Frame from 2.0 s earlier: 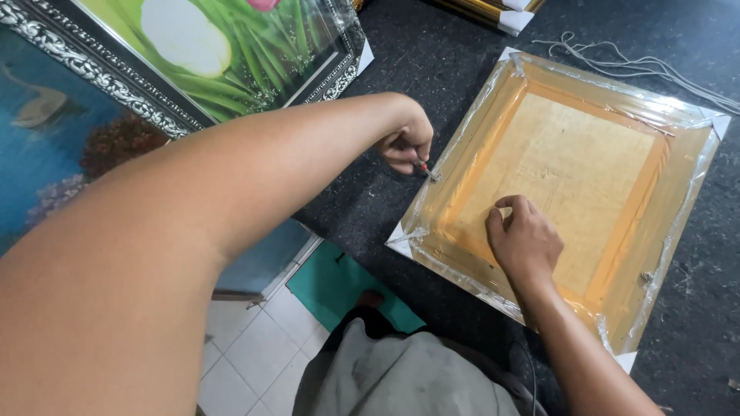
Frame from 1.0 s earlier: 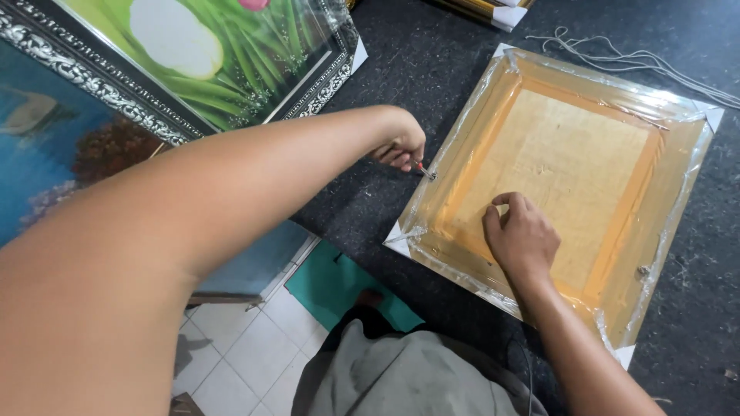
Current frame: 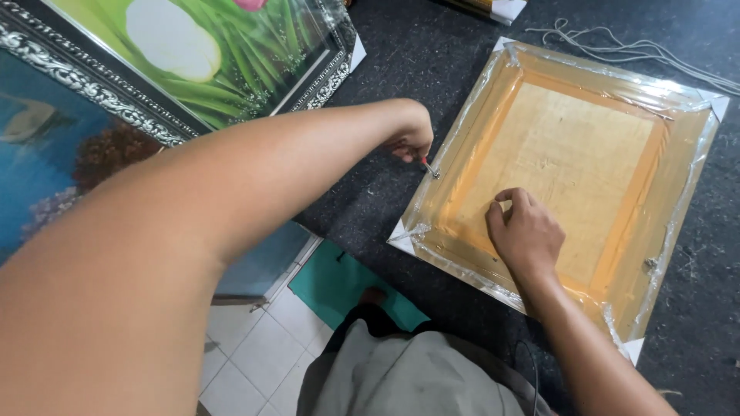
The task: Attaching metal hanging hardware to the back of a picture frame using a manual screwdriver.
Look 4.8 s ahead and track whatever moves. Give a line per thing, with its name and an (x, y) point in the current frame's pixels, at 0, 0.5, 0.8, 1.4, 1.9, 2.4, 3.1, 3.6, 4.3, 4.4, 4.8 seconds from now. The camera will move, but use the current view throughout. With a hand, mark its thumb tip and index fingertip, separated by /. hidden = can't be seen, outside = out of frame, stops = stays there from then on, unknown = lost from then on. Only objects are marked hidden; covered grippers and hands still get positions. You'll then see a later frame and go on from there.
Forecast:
left hand: (423, 156)/(410, 162) (437, 153)/(425, 150) (421, 155)/(408, 169) (411, 153)/(404, 155) (418, 166)/(403, 172) (437, 157)/(425, 152) (424, 153)/(407, 155) (420, 165)/(409, 174) (451, 165)/(446, 155) (434, 165)/(418, 165) (423, 165)/(415, 157)

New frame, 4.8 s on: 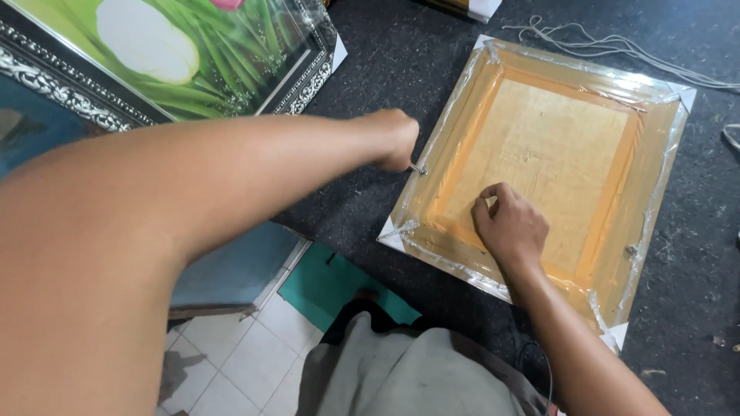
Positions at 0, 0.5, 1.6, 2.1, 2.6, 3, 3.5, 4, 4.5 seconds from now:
screwdriver shaft with red collar: (413, 166) (412, 157) (365, 144) (401, 133) (418, 139) (421, 135) (519, 180) (474, 164) (471, 160)
dark screwdriver handle: hidden hidden (346, 145) (389, 147) (402, 148) (404, 143) (376, 149) (395, 150) (397, 150)
left hand: (407, 161)/(399, 154) (426, 156)/(413, 157) (352, 153)/(354, 151) (399, 153)/(396, 137) (410, 163)/(416, 141) (412, 150)/(420, 138) (386, 158)/(384, 152) (405, 158)/(412, 151) (404, 159)/(414, 154)
right hand: (479, 203)/(486, 201) (474, 205)/(482, 201) (494, 177)/(497, 177) (475, 133)/(458, 134) (473, 130)/(442, 130) (439, 136)/(441, 139) (539, 176)/(534, 174) (490, 157)/(492, 158) (488, 151)/(484, 154)

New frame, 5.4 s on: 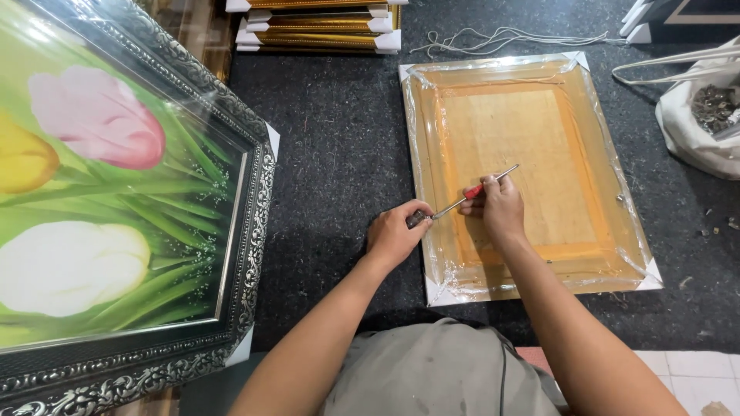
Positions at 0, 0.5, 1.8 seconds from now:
screwdriver shaft with red collar: (473, 192) (472, 192) (481, 234)
dark screwdriver handle: (415, 218) (416, 219) (434, 246)
left hand: (430, 224)/(432, 214) (430, 224)/(432, 215) (449, 257)/(447, 231)
right hand: (488, 178)/(483, 180) (487, 177)/(484, 183) (493, 227)/(496, 216)

